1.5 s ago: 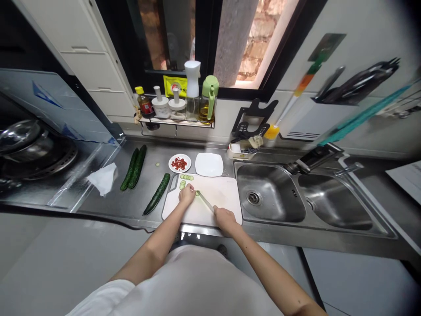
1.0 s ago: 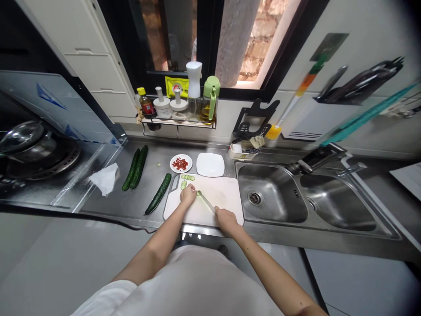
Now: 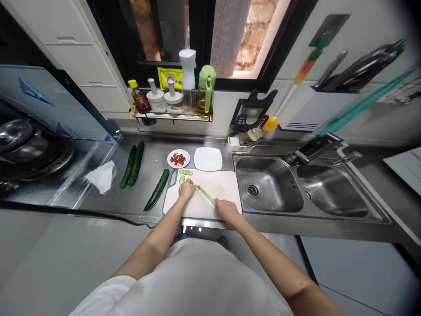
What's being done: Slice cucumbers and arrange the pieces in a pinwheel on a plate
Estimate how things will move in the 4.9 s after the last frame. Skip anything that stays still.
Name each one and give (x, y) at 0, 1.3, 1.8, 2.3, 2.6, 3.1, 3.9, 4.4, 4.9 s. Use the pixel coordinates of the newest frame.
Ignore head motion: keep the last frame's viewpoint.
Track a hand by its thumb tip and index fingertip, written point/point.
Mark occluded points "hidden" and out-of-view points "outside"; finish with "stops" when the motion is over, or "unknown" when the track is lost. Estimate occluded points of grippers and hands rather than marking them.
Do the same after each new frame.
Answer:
kitchen knife: (210, 198) (218, 195) (218, 194) (218, 193) (217, 193) stops
cucumber slice: (197, 187) (198, 187) (198, 188) (194, 191) (183, 188) (181, 185) hidden hidden (181, 186)
cucumber slice: (191, 173) (191, 173) (191, 173) (191, 173) (191, 173) (191, 173) (190, 172) (191, 173) (201, 190)
left hand: (194, 185)/(193, 184) (197, 189)/(196, 186) (197, 189)/(197, 185) (193, 191)/(193, 188) (182, 188)/(182, 185) (178, 184)/(178, 181) (189, 175)/(189, 171) (190, 173)/(191, 172) (199, 190)/(198, 188)

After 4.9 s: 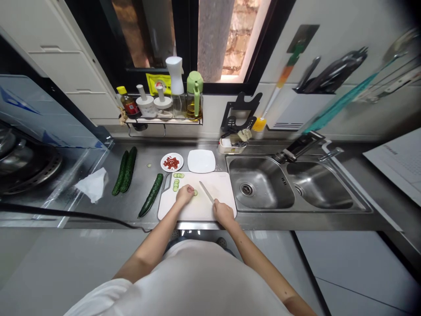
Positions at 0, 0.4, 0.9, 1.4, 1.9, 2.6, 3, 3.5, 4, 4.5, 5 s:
kitchen knife: (209, 194) (208, 194) (208, 196) (209, 205) (209, 204) (206, 201) (206, 201) (206, 200) (206, 199) (206, 198) (210, 204)
right hand: (215, 205)/(215, 205) (216, 205)/(215, 205) (215, 204)/(216, 205) (217, 212)/(219, 213) (217, 212)/(218, 212) (214, 208)/(214, 207) (215, 209)/(215, 208) (216, 208)/(214, 207) (218, 204)/(214, 204) (218, 204)/(214, 203) (217, 210)/(218, 210)

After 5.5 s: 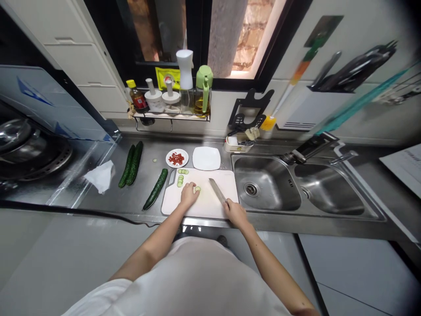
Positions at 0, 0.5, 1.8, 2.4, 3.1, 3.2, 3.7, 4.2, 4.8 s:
kitchen knife: (219, 193) (215, 192) (215, 191) (216, 191) (215, 191) (215, 191) (214, 193) (212, 202) (211, 200)
cucumber slice: (197, 189) (198, 190) (180, 185) stops
cucumber slice: (186, 172) (186, 172) (186, 172) (186, 171) (196, 181) (199, 186) stops
left hand: (197, 190)/(195, 186) (197, 190)/(197, 188) (178, 184)/(178, 182) (186, 173)/(184, 170) (195, 181)/(193, 179) (198, 186)/(196, 184) (193, 186)/(194, 183) stops
right hand: (225, 202)/(226, 205) (220, 200)/(222, 202) (221, 200)/(221, 201) (221, 200)/(221, 201) (221, 201)/(221, 201) (221, 201)/(221, 201) (220, 202)/(221, 203) (220, 210)/(220, 211) (219, 208)/(219, 208)

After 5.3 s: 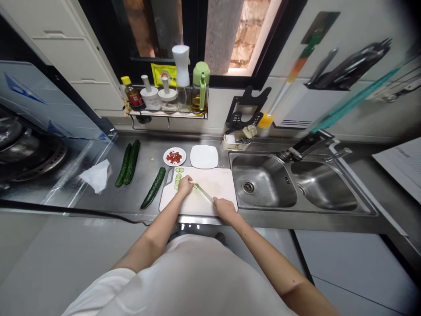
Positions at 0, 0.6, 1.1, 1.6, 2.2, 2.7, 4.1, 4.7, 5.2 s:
kitchen knife: (208, 195) (208, 195) (208, 193) (210, 194) (210, 195) (211, 194) (217, 188) stops
cucumber slice: (196, 185) (196, 185) (196, 185) (196, 185) (197, 186) (196, 185) (193, 188) (176, 190) (176, 189)
left hand: (192, 184)/(192, 181) (192, 184)/(191, 181) (193, 184)/(191, 181) (192, 184)/(191, 181) (192, 183)/(191, 181) (192, 184)/(191, 181) (191, 187)/(192, 187) (173, 188)/(175, 187) (173, 188)/(174, 186)

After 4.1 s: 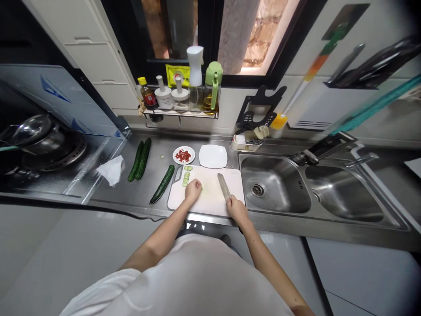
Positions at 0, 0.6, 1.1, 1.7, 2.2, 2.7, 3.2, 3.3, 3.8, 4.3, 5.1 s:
kitchen knife: (225, 189) (223, 188) (223, 188) (223, 188) (223, 188) (222, 188) (223, 188) (223, 188) (220, 192) (217, 199) (217, 199)
cucumber slice: (201, 187) (184, 188) (185, 187) hidden hidden hidden hidden (183, 187) stops
cucumber slice: (190, 168) (190, 168) (190, 168) (190, 168) (198, 173) (203, 186) stops
left hand: (199, 186)/(200, 186) (182, 185)/(183, 185) (182, 185)/(182, 184) (190, 169)/(188, 166) (196, 173)/(196, 172) (202, 184)/(204, 184) (205, 184)/(202, 182) (205, 188)/(202, 183) (200, 185)/(203, 182) stops
right hand: (229, 198)/(230, 200) (228, 199)/(228, 200) (228, 199)/(228, 200) (227, 199)/(228, 200) (228, 199)/(228, 200) (227, 199)/(228, 200) (228, 199)/(228, 200) (227, 200)/(228, 200) (227, 202)/(227, 203) (225, 208)/(225, 209) (225, 209)/(225, 209)

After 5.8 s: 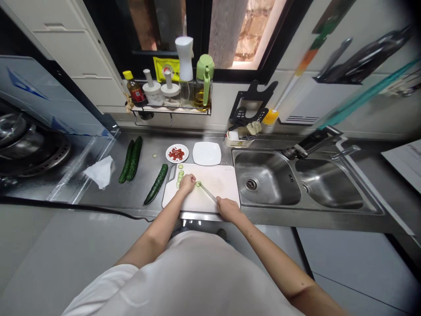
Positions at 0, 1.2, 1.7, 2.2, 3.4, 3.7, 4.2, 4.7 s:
kitchen knife: (211, 195) (210, 193) (210, 193) (210, 192) (212, 195) (215, 187) (220, 185) (219, 184)
left hand: (194, 181)/(194, 180) (194, 182)/(195, 180) (195, 182)/(195, 180) (195, 182)/(195, 180) (194, 181)/(195, 180) (195, 181)/(196, 181) (198, 184)/(197, 182) (199, 191)/(198, 191)
right hand: (219, 203)/(218, 203) (220, 200)/(218, 200) (220, 200)/(217, 199) (219, 199)/(217, 199) (220, 204)/(221, 205) (220, 197)/(221, 199) (224, 194)/(225, 195) (224, 195)/(224, 195)

